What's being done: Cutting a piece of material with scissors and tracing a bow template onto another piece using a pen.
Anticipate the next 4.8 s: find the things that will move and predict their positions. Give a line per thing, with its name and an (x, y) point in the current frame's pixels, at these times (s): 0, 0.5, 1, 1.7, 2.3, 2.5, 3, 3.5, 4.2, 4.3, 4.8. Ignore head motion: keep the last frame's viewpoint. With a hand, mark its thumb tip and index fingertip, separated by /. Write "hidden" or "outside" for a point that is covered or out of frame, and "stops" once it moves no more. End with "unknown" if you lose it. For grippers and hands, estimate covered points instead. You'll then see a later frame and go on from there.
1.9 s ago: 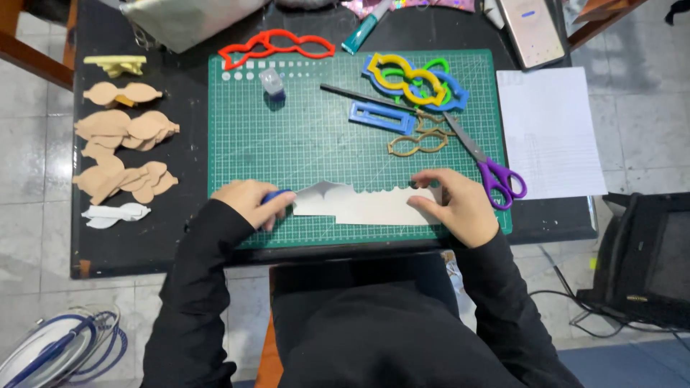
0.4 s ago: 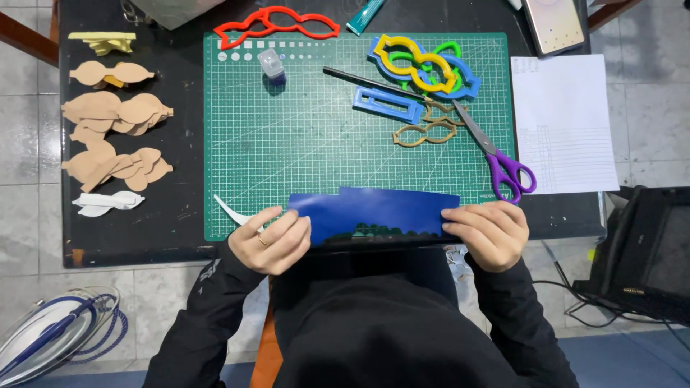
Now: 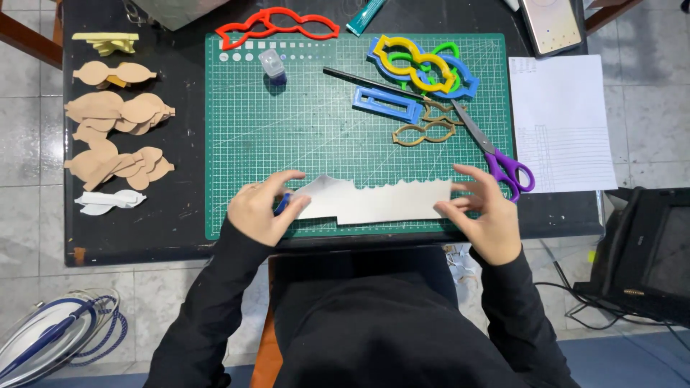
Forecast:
yellow bow template: (414, 65) (414, 65) (414, 65) (421, 77) (418, 167) (409, 201) (409, 196) (416, 200) (345, 185) (338, 187) (337, 187)
left hand: (303, 199)/(301, 178) (292, 199)/(280, 179) (317, 252)/(340, 231) (456, 324)/(478, 327) (350, 225)/(340, 205) (355, 227)/(345, 208) (355, 231)/(347, 211) (351, 237)/(341, 214) (356, 244)/(344, 219) stops
right hand: (441, 206)/(461, 166) (435, 204)/(442, 183) (447, 206)/(451, 197) (439, 113)/(447, 84) (460, 182)/(464, 159) (451, 214)/(456, 193) (447, 211)/(452, 185) (455, 212)/(459, 188) (386, 211)/(401, 199) (378, 211)/(393, 201) (379, 211)/(391, 202)

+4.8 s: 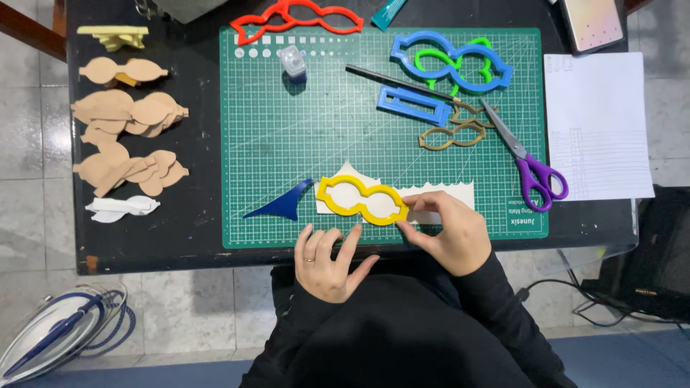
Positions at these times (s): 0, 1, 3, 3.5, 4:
yellow bow template: (362, 200) (454, 193) (451, 200) stops
left hand: (376, 257)/(360, 229) (366, 245)/(332, 210) (354, 241)/(339, 217) unknown
right hand: (402, 220)/(416, 212) (486, 218)/(498, 184) unknown

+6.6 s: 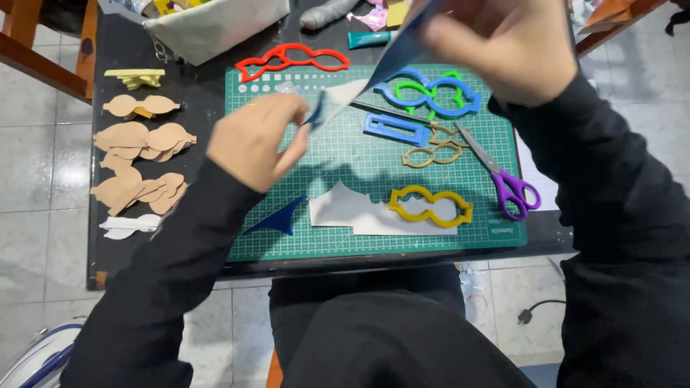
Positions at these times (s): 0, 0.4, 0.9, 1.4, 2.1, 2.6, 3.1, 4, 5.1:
yellow bow template: (430, 206) (430, 206) (428, 210) (421, 211) (410, 218) stops
large irregular white and blue material scrap: (350, 92) (327, 149) (323, 144) stops
left hand: (303, 124)/(300, 121) (291, 151)/(286, 156) (358, 250)/(359, 230) (386, 237)/(377, 205) (392, 240)/(378, 203) (391, 238)/(379, 205) (391, 238)/(380, 207) (392, 236)/(379, 204) (398, 240)/(394, 205)
right hand: (427, 35)/(425, 2) (380, 151)/(389, 152) (453, 231)/(453, 200) (456, 224)/(462, 206) (444, 228)/(452, 212) (443, 228)/(449, 211) (444, 228)/(451, 209) (443, 230)/(451, 211) (449, 204)/(448, 187)

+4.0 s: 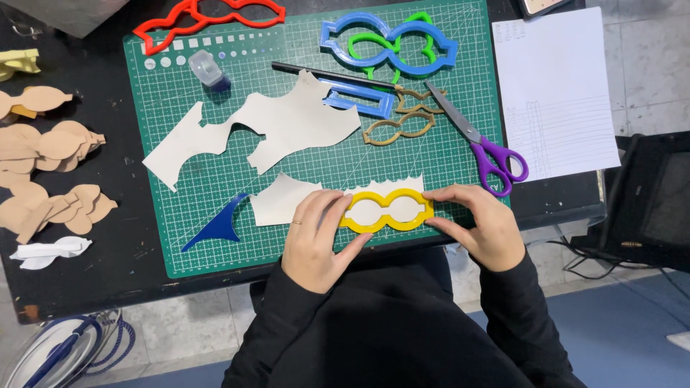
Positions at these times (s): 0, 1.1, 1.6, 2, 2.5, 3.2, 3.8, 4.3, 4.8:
yellow bow template: (385, 211) (387, 224) (389, 238) (386, 233) (382, 226) stops
black pencil: (344, 80) (344, 80) (351, 76) (460, 203) (432, 239) (425, 228) (436, 184) (438, 170) (452, 167)
left hand: (369, 231)/(350, 197) (376, 235)/(368, 196) (382, 237)/(375, 200) (382, 241)/(376, 201) (377, 237)/(375, 201) stops
right hand: (429, 217)/(437, 196) (434, 192)/(432, 171) (384, 79)/(378, 60) (397, 218)/(417, 207) (376, 225)/(395, 224) (369, 224)/(387, 224) (391, 212)/(406, 204) (399, 197)/(411, 189) (410, 194)/(423, 186)

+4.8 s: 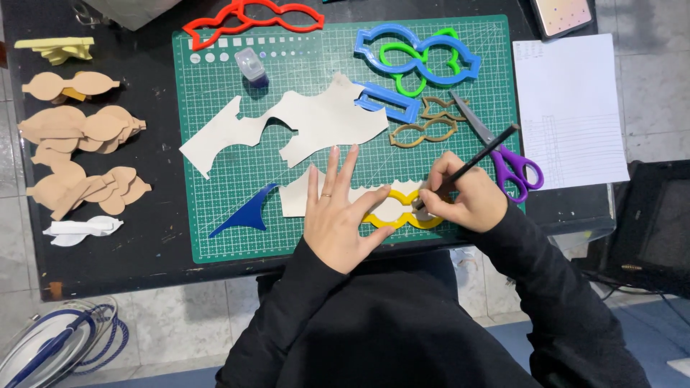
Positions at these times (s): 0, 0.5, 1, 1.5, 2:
black pencil: (467, 166) (450, 208) (458, 241) (478, 241) (495, 217)
right hand: (423, 192)/(437, 185) (394, 209)/(411, 207) (400, 209)/(419, 224) (415, 218)/(432, 236) (433, 200)/(455, 207)

